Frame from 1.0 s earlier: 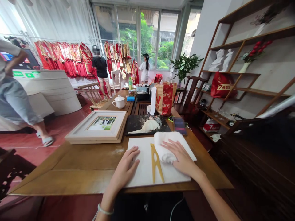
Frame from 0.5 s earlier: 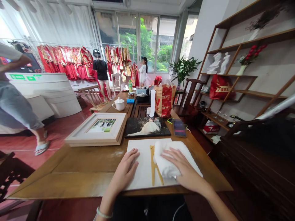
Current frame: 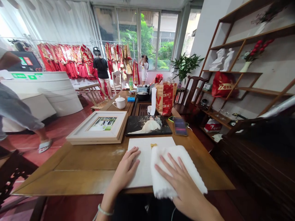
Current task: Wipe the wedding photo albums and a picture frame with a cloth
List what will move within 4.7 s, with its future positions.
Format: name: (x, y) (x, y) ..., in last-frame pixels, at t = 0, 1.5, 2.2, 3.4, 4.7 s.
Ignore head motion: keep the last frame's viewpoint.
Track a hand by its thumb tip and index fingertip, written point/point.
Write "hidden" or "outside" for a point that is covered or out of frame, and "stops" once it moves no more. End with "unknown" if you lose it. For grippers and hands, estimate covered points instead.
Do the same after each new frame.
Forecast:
white cloth: (175, 171) (160, 149) (159, 151) (140, 140) (162, 143)
left hand: (138, 160)/(142, 153) (136, 161)/(140, 154) (132, 160)/(138, 151) (130, 160)/(139, 153) (137, 160)/(139, 151)
right hand: (180, 194)/(155, 166) (159, 163)/(147, 146) (161, 168)/(146, 151) (141, 149)/(132, 141) (161, 157)/(149, 141)

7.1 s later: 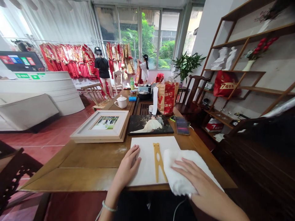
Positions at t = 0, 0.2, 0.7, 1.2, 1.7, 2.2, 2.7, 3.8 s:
white cloth: (188, 172) (175, 146) (174, 142) (182, 159) (154, 145) (168, 162) (156, 167) (172, 154)
left hand: (139, 157)/(141, 149) (139, 158)/(141, 149) (138, 158)/(140, 149) (139, 158)/(141, 149) (138, 158)/(143, 150) (138, 157)/(142, 149) (134, 154)/(139, 146) (140, 158)/(142, 150)
right hand: (197, 193)/(171, 169) (172, 155)/(166, 144) (168, 149)/(165, 138) (180, 173)/(165, 152) (150, 160)/(143, 144) (179, 182)/(155, 160) (150, 191)/(140, 164) (167, 171)/(155, 152)

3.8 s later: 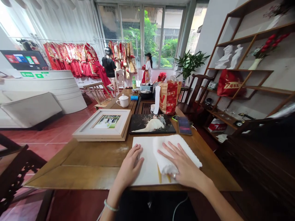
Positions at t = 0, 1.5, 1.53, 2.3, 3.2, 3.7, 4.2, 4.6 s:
white cloth: (175, 155) (171, 143) (172, 142) (173, 151) (168, 151) (162, 179) (154, 142) (146, 138)
right hand: (169, 171)/(158, 152) (169, 155)/(158, 140) (169, 152)/(159, 138) (171, 162)/(162, 145) (164, 163)/(154, 147) (168, 208)/(143, 179) (147, 151)/(143, 141) (142, 146)/(136, 138)

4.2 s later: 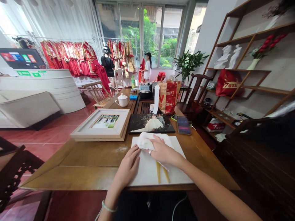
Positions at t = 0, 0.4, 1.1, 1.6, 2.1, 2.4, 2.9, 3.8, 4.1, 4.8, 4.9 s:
white cloth: (153, 142) (145, 138) (160, 188) (173, 142) (164, 137) (179, 147) (176, 151) (177, 149) (171, 157) (166, 145) (166, 153)
left hand: (139, 157)/(144, 149) (139, 157)/(143, 150) (135, 152)/(141, 148) (141, 158)/(144, 150) (142, 157)/(145, 149) (143, 157)/(145, 150) (147, 160)/(146, 151) unknown
right hand: (146, 151)/(142, 142) (141, 146)/(134, 138) (152, 205)/(137, 192) (170, 154)/(160, 140) (165, 149)/(154, 136) (184, 165)/(166, 146) (180, 166)/(163, 147) (180, 163)/(163, 145) (177, 176)/(155, 154) (163, 161)/(151, 143) (165, 172)/(148, 151)

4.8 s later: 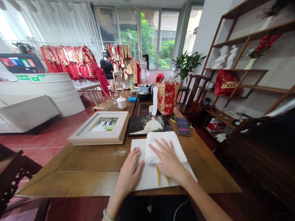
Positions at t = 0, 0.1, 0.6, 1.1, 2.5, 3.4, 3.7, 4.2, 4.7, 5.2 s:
white cloth: (165, 148) (165, 155) (173, 157) (163, 167) (173, 144) (177, 156) (165, 143) (169, 178) (142, 140) (160, 157)
left hand: (142, 161)/(142, 153) (139, 160)/(142, 152) (139, 161)/(142, 153) (137, 160)/(142, 152) (138, 161)/(144, 153) (138, 161)/(143, 153) (138, 161)/(143, 153) (138, 161)/(142, 153) (137, 162)/(143, 152) (135, 159)/(140, 150)
right hand: (162, 164)/(150, 146) (164, 176)/(147, 154) (182, 175)/(160, 156) (162, 192)/(143, 166) (180, 160)/(161, 144) (182, 173)/(160, 153) (162, 157)/(150, 142) (186, 202)/(154, 183) (139, 148)/(133, 143) (155, 175)/(147, 158)

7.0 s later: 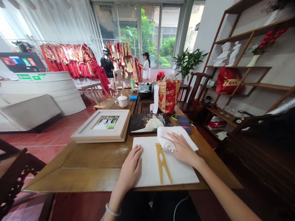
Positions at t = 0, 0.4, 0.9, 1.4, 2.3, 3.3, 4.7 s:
white cloth: (175, 139) (196, 185) (175, 140) (186, 180) (174, 174) (171, 170) (163, 143)
right hand: (175, 151)/(163, 138) (212, 218)/(175, 181) (176, 153)/(162, 139) (204, 210)/(167, 180) (191, 199)/(159, 175) (190, 193)/(157, 174) (161, 156)/(149, 142)

